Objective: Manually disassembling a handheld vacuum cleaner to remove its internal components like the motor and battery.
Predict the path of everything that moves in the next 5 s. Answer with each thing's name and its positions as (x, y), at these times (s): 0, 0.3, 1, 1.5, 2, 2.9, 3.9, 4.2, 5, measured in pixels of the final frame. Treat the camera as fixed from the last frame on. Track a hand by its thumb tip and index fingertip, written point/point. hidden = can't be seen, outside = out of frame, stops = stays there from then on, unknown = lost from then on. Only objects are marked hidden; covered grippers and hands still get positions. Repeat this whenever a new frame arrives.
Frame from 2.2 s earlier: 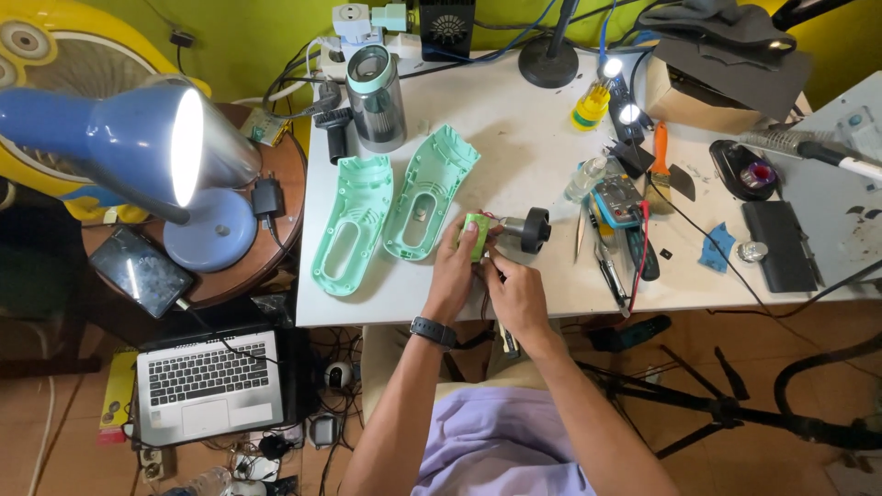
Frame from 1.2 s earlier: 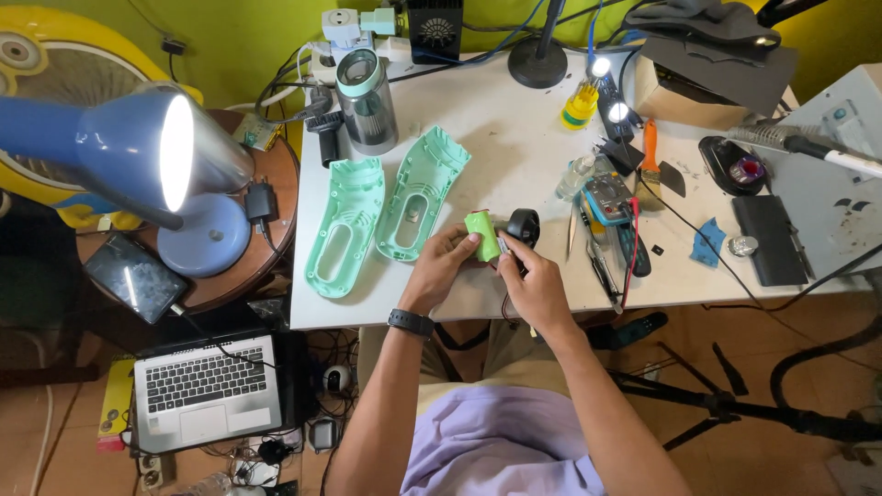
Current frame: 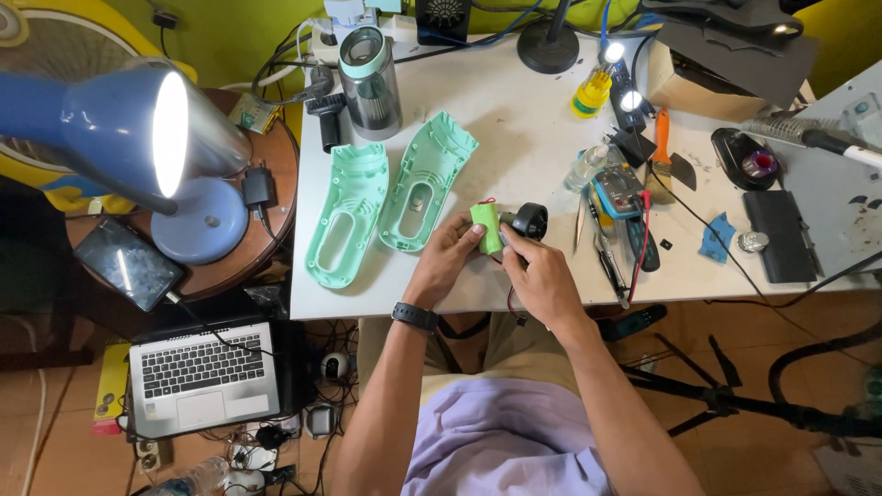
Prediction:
utility knife: (515, 262) (517, 260) hidden hidden hidden hidden hidden hidden (559, 243)
left hand: (481, 225)/(488, 215) (480, 224)/(488, 215) (480, 214)/(485, 209) (478, 212)/(484, 212) (479, 211)/(485, 215) (476, 209)/(483, 220) (474, 208)/(481, 221) (473, 207)/(481, 220) (478, 220)/(489, 215)
right hand: (509, 248)/(501, 223) (509, 246)/(500, 222) (511, 243)/(501, 220) (512, 251)/(503, 224) (509, 255)/(504, 226) (501, 243)/(503, 215) (499, 244)/(500, 214) (499, 244)/(500, 214) (554, 228)/(567, 207)

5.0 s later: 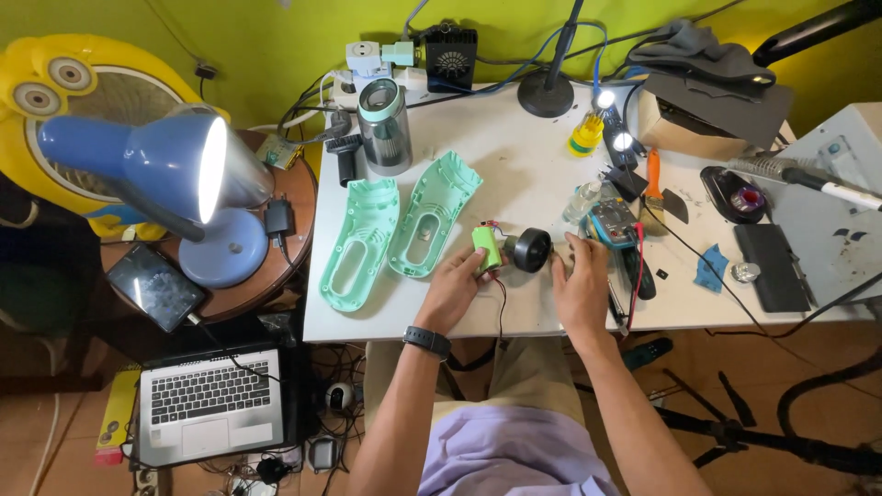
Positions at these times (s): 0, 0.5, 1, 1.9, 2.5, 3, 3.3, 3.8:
left hand: (484, 247)/(494, 243) (491, 251)/(486, 244) (497, 250)/(485, 250) (496, 255)/(488, 244) (501, 255)/(488, 244) (498, 255)/(488, 246) (502, 255)/(488, 244) (494, 253)/(482, 247)
right hand: (556, 256)/(567, 236) (504, 265)/(506, 258) (510, 260)/(510, 262) (510, 268)/(510, 262) stops

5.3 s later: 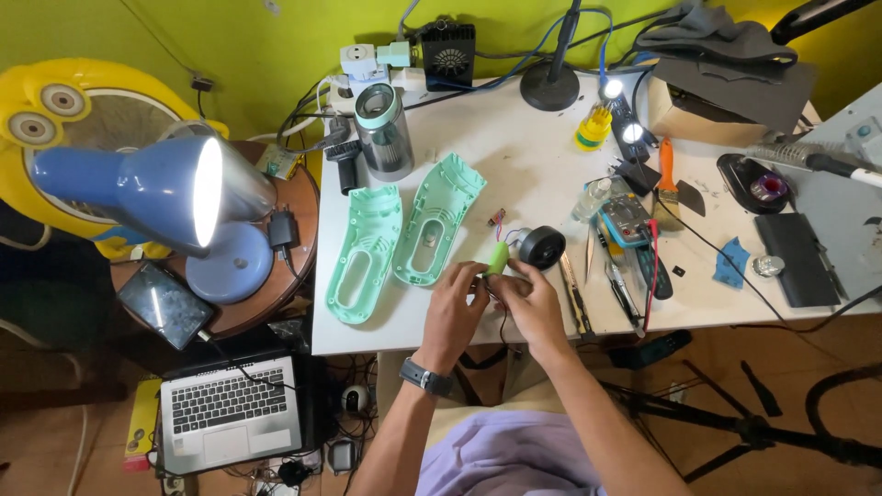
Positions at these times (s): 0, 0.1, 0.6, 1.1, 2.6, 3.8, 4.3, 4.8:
green-wrapped battery pack wired to a fan motor: (498, 260) (500, 260) (495, 261) (492, 265) (511, 269) stops
slim silver metal tweezers: (588, 255) (588, 255) (587, 257) (585, 259) (555, 306) (586, 306) (557, 307) (545, 306)
left hand: (481, 282)/(484, 265) (483, 284)/(487, 269) (496, 274)/(478, 261) (496, 261)/(488, 270) (499, 257)/(512, 268) (519, 270)/(502, 244) (507, 268)/(505, 246) (515, 296)/(516, 265)
right hand: (487, 277)/(509, 260) (484, 281)/(512, 257) (578, 252)/(585, 240) (585, 277)/(600, 261) (533, 296)/(535, 281) (566, 279)/(553, 260) (521, 296)/(529, 268) (519, 295)/(518, 269)

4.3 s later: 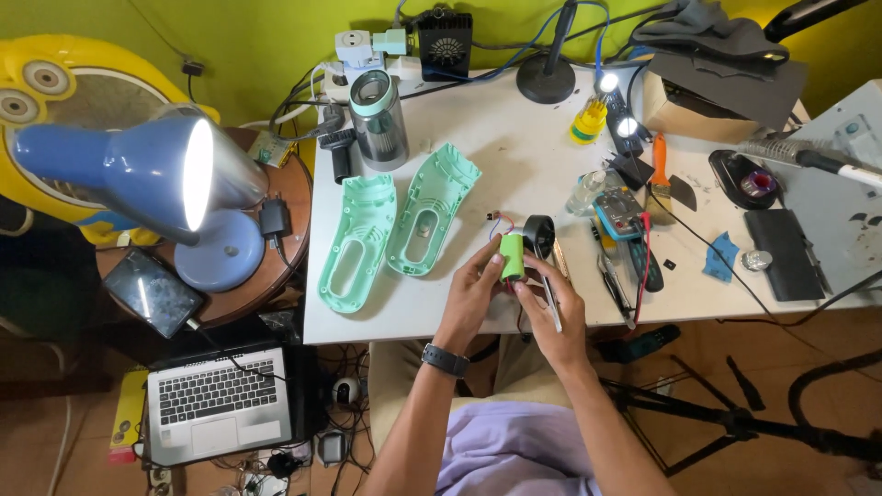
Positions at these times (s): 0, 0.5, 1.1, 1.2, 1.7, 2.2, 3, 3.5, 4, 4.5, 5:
green-wrapped battery pack wired to a fan motor: (511, 256) (510, 258) (508, 266) (505, 265) (497, 263) (501, 272) (507, 267) (511, 258) (511, 256) (507, 257) (501, 258)
slim silver metal tweezers: (550, 296) (539, 295) (529, 294) (526, 287) (518, 280) (522, 290) (525, 290) (541, 287) (540, 288) (534, 290) (541, 294)
left hand: (501, 258)/(499, 236) (509, 286)/(510, 254) (498, 271)/(501, 263) (495, 272)/(497, 265) (481, 269)/(480, 269) (484, 276)/(487, 273) (494, 280)/(496, 277) (489, 267)/(493, 266) (501, 278)/(507, 263) (501, 284)/(503, 270) (488, 271)/(488, 266)
right hand: (514, 286)/(523, 258) (512, 285)/(512, 258) (502, 282)/(503, 256) (499, 280)/(499, 254) (495, 275)/(494, 263) (493, 287)/(497, 265) (501, 284)/(502, 268) (509, 275)/(516, 260) (506, 277)/(513, 261) (510, 276)/(512, 272) (528, 269)/(520, 260)

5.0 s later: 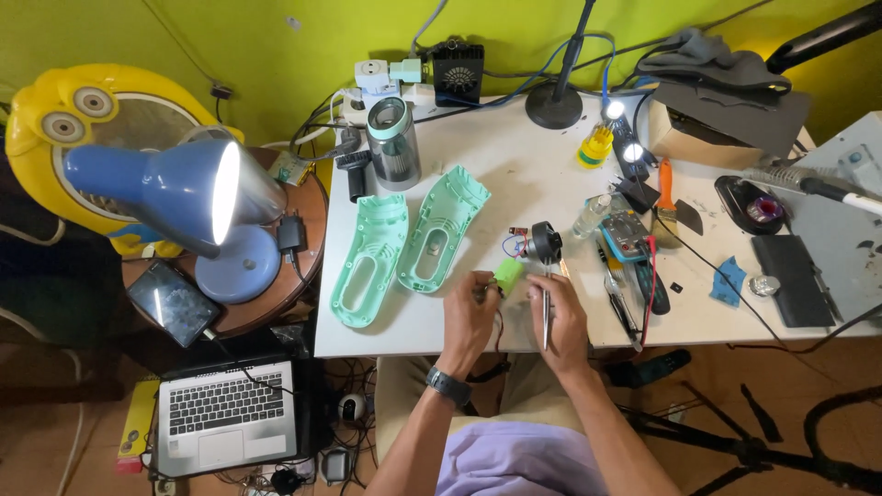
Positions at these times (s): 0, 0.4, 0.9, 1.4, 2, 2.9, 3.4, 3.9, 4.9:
green-wrapped battery pack wired to a fan motor: (507, 276) (499, 263) (505, 253) (510, 253) (513, 255) (516, 269) (518, 264) (513, 270) (511, 268)
slim silver metal tweezers: (546, 311) (580, 286) (610, 287) stops
left hand: (495, 288)/(495, 283) (481, 276)/(481, 277) (489, 268)/(488, 269) (485, 271)/(486, 270) (472, 263)/(477, 262) (466, 258)/(473, 255) (514, 283)/(492, 265) (488, 268)/(484, 273) (479, 267)/(495, 251)
right hand: (534, 287)/(526, 278) (590, 282)/(577, 256) (505, 268)/(508, 264) (499, 261)/(500, 263) (517, 266)/(508, 254) (515, 271)/(503, 257) (518, 268)/(511, 254) (507, 264)/(505, 270) (517, 267)/(524, 250)

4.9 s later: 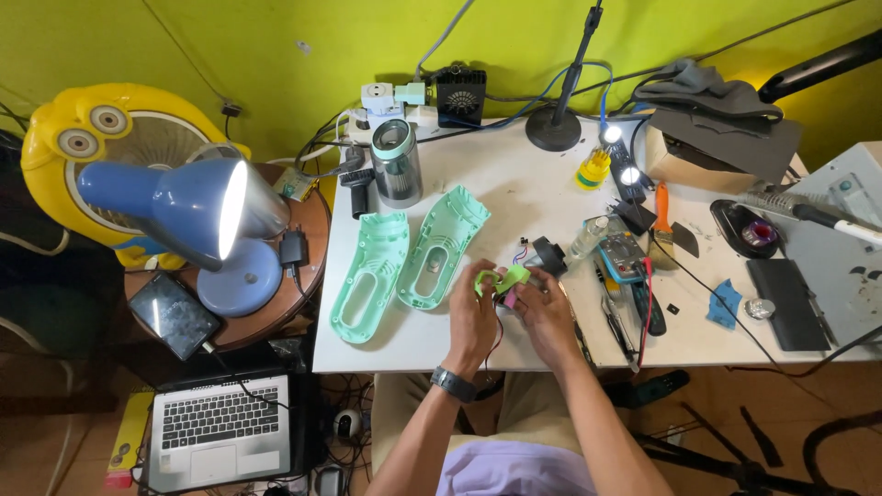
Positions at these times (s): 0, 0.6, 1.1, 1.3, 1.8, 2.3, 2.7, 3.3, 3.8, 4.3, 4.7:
left hand: (480, 284)/(496, 268) (500, 299)/(507, 284) (496, 290)/(496, 282) (495, 291)/(507, 272) (502, 293)/(492, 283) (485, 280)/(482, 265) (506, 284)/(501, 275) (489, 276)/(490, 275) (480, 265)/(482, 262) (507, 287)/(507, 270) (490, 298)/(502, 276)
right hand: (518, 284)/(525, 267) (515, 286)/(520, 268) (514, 291)/(517, 273) (509, 291)/(514, 271) (514, 289)/(514, 281) (516, 289)/(516, 273) (524, 290)/(519, 272) (489, 299)/(512, 280) (523, 295)/(511, 280) (507, 290)/(507, 269) (503, 288)/(503, 284)

